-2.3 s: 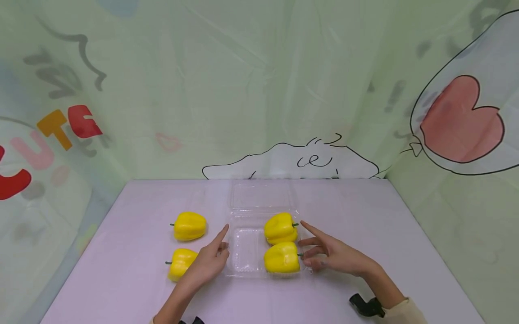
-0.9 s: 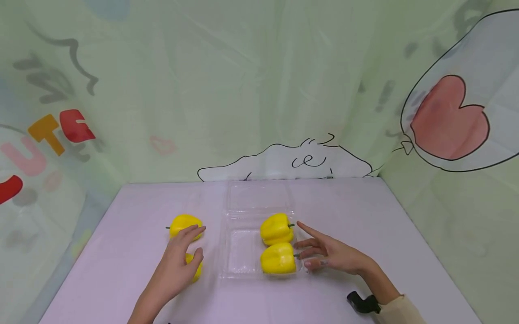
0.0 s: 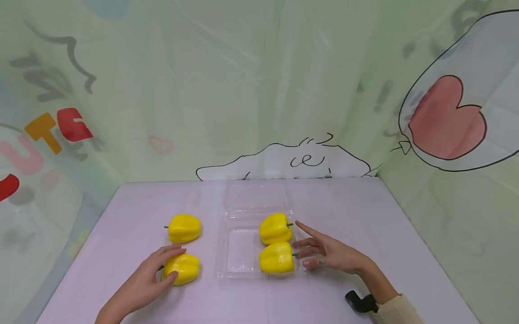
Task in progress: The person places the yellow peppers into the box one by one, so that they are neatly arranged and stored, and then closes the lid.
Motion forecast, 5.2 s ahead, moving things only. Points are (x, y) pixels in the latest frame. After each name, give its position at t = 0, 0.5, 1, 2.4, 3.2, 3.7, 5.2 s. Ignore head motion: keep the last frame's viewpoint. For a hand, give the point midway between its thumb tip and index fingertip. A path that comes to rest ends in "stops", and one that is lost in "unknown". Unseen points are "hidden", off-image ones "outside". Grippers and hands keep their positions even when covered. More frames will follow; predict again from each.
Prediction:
yellow bell pepper: (182, 269) (182, 268) (183, 269) (190, 255) (212, 250) (227, 250) (245, 256)
left hand: (196, 261) (193, 263) (194, 262) (199, 251) (217, 247) (233, 247) (253, 252)

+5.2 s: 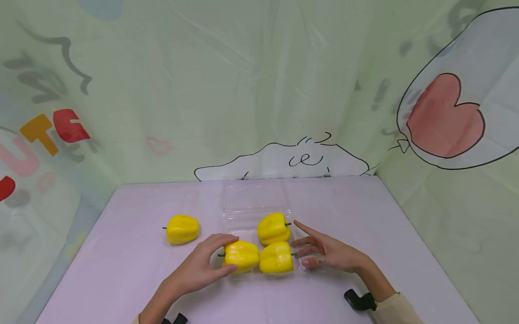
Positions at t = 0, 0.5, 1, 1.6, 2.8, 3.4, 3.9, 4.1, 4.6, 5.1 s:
left hand: (251, 253) (250, 254) (250, 253) (250, 254) (250, 255) (250, 254) (251, 255) (250, 254) (231, 238) (207, 223)

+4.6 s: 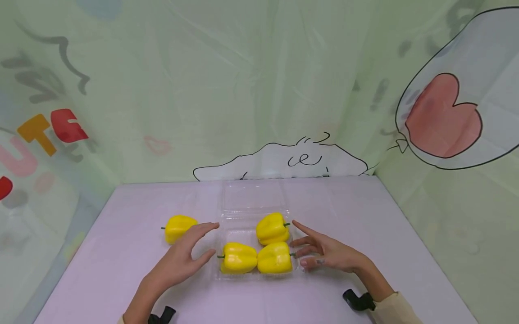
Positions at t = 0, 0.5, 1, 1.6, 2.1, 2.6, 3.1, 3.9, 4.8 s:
yellow bell pepper: (180, 229) (180, 229) (180, 229) (180, 229) (181, 230) (181, 230) (182, 230) (186, 229) (204, 226)
left hand: (229, 238) (205, 224) (189, 220) (187, 221) (187, 223) (188, 223) (189, 223) (192, 223) (210, 222)

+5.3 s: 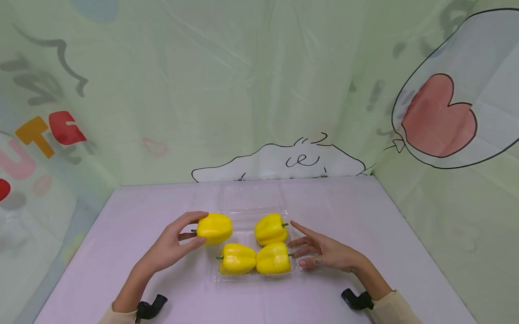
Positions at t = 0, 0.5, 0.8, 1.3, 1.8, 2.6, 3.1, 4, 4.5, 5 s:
yellow bell pepper: (215, 229) (224, 229) (226, 228) (230, 227) (234, 228) (237, 229) stops
left hand: (221, 226) (229, 226) (232, 224) (236, 224) (241, 225) (245, 227) stops

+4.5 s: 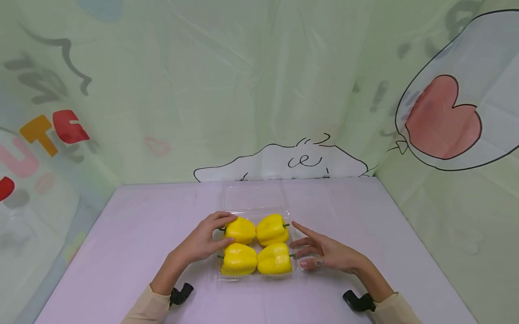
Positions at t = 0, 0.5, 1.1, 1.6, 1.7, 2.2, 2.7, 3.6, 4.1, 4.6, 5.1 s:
left hand: (248, 229) (248, 229) (248, 229) (247, 228) (248, 229) (248, 229) (247, 229) (223, 207) (228, 205) (231, 203) (232, 203)

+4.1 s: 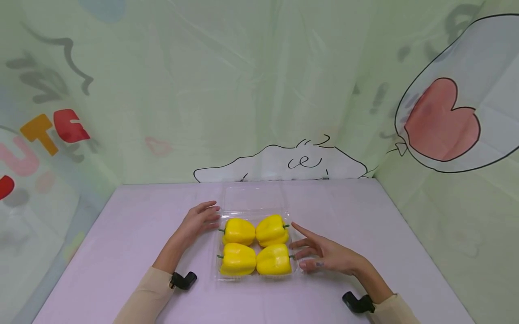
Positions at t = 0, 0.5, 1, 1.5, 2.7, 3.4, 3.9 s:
clear plastic box lid: (255, 196) (255, 196) (255, 196) (254, 192) (253, 184) (254, 184) (254, 195)

